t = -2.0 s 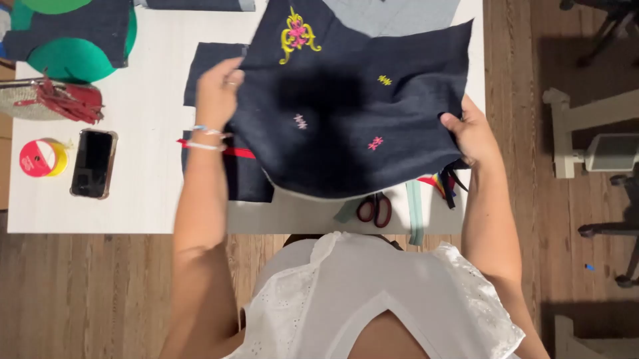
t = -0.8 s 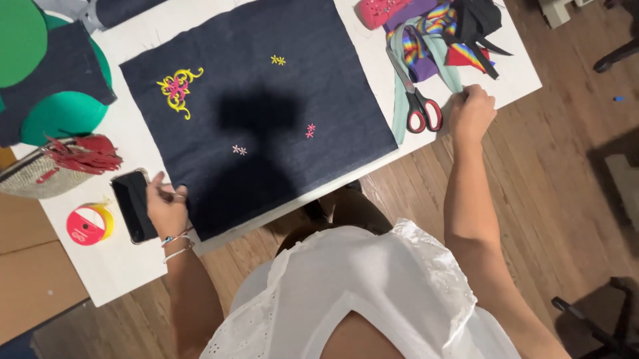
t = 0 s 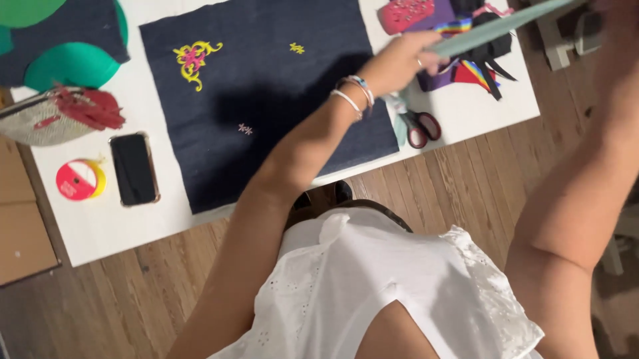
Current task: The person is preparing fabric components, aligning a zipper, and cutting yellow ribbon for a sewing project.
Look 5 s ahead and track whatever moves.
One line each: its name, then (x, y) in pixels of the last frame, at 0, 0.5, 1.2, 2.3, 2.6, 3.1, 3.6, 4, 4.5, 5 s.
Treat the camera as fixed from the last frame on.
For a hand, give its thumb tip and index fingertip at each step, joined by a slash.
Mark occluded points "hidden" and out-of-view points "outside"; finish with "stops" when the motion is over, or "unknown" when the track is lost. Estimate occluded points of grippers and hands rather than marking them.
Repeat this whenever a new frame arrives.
mint green zipper: (469, 40) (468, 62) (302, 150) (289, 181) (298, 193) (336, 103) (417, 26) outside stops
red and black scissors: (411, 118) (411, 118) (395, 113) (412, 100) stops
bundle of black zipper tape: (489, 42) (489, 42) (489, 42) (489, 42) (489, 42) (489, 42) (489, 42) (469, 16) outside outside
pink ribbon tie: (491, 11) (491, 11) (491, 11) (491, 11) (491, 11) (491, 11) (491, 11) (491, 11) outside outside
left hand: (435, 56)/(440, 58) (321, 80)/(318, 88) (199, 195)/(208, 199) (193, 212)/(198, 215) (199, 207)/(198, 211) (209, 86)/(211, 85) outside (457, 43)/(465, 35) outside outside
right hand: (619, 5)/(610, 22) (600, 78)/(585, 77) (407, 118)/(399, 104) (351, 141)/(350, 136) (370, 167)/(376, 155) (421, 116)/(431, 116) (485, 72)/(483, 76) (492, 24)/(494, 6) outside outside

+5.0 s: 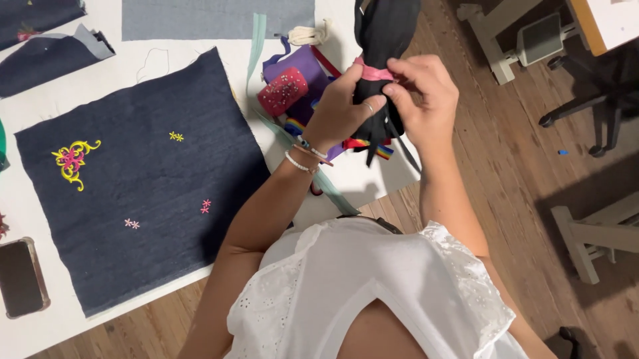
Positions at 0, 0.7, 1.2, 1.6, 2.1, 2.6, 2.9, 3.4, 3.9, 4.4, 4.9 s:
bundle of black zipper tape: (379, 65) (364, 98) (301, 88) (325, 88) (302, 103) (300, 89) (313, 96) (295, 80) (297, 93) (293, 132) (296, 171)
pink ribbon tie: (373, 72) (377, 45) (359, 93) stops
left hand: (380, 96)/(368, 91) (361, 118)/(358, 110) (318, 108)/(311, 82) (318, 112)/(320, 88) (299, 116)/(302, 88) (282, 112)/(285, 103) (284, 117)/(296, 102) (286, 74)/(286, 75) (300, 187)/(304, 186) (188, 252)/(196, 245) (103, 277)/(101, 277)
right hand: (389, 83)/(391, 66) (399, 29)/(396, 38) (362, 85)/(358, 82) (333, 129)/(344, 96) (370, 114)/(364, 116) (439, 101)/(445, 93) (491, 88)/(499, 83) (570, 119)/(578, 120) (313, 200)/(299, 183) (240, 235)/(243, 229) (273, 211)/(277, 208)

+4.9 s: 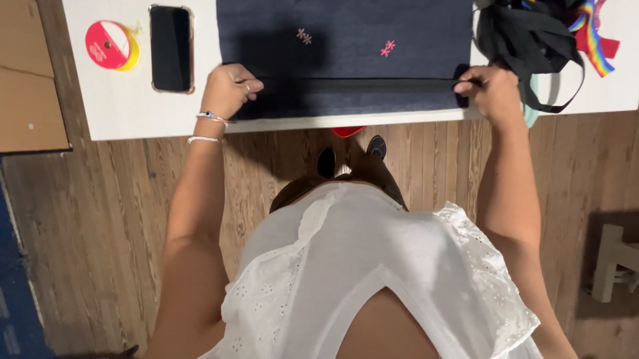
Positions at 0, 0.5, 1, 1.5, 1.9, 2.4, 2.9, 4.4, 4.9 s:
red and black scissors: (517, 52) (517, 52) (517, 52) (517, 52) (517, 52) (517, 52) (517, 76) (573, 57) (556, 65)
bundle of black zipper tape: (524, 40) (522, 35) (527, 43) (528, 49) (532, 33) (511, 4) (530, 10) outside outside
left hand: (261, 86)/(258, 86) (225, 99)/(226, 102) (230, 99)/(224, 107) (230, 98)/(224, 102) (430, 71)/(434, 60) (490, 34)/(489, 37) (520, 14)/(516, 24) (581, 1)/(562, 13) (566, 16)/(551, 26)
right hand: (453, 86)/(459, 84) (468, 86)/(469, 81) (478, 86)/(476, 80) (482, 86)/(480, 81) (495, 82)/(491, 74) (551, 16)/(552, 8) (528, 76)/(531, 74) (559, 96)/(571, 64) (541, 94)/(564, 63)

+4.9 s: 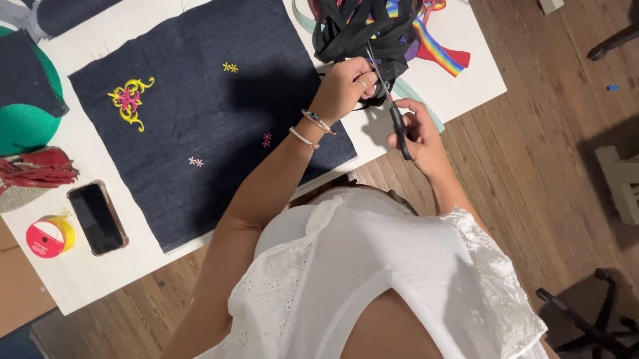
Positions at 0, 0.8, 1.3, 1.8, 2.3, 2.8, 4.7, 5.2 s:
red and black scissors: (391, 108) (397, 83) (381, 89) stops
bundle of black zipper tape: (364, 35) (369, 23) stops
short black zipper piece: hidden (268, 161) (333, 131) (223, 145) (213, 127) (203, 139) stops
left hand: (372, 75)/(365, 87) (363, 83)/(368, 76) (333, 145)/(340, 110) (130, 188)/(134, 201) (121, 173)/(109, 170) (180, 248)/(183, 242) (155, 109)/(94, 65) (29, 130)/outside
right hand: (389, 138)/(394, 107) (409, 113)/(412, 90) (352, 114)/(352, 114) (322, 91)/(324, 100) (314, 67)/(316, 58) (320, 187)/(308, 166) unknown

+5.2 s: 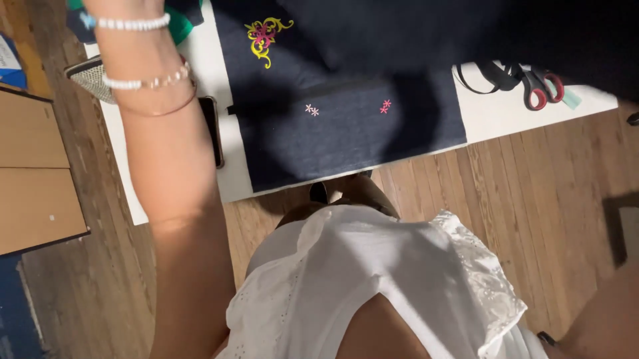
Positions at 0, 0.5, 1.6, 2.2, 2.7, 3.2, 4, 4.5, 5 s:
embroidered dark denim panel: (341, 80) (341, 80) (251, 161) (251, 151) (269, 175) (345, 85) (328, 33) stops
light blue-gray denim panel: (419, 25) (127, 38) (344, 99) (348, 106) (336, 93) (289, 58) (346, 52) (350, 51) (322, 11)
left hand: (269, 20)/outside (115, 22)/(137, 19) (295, 198)/(295, 194) (280, 199)/(297, 191) (305, 113)/(301, 74) (303, 89)/(315, 79) (308, 72)/(305, 78) outside unknown

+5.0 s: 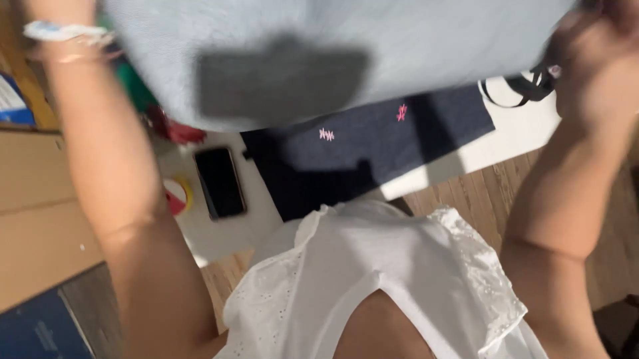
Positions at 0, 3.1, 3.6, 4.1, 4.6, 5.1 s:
light blue-gray denim panel: (334, 50) hidden (375, 86) (364, 118) (361, 114) (353, 98)

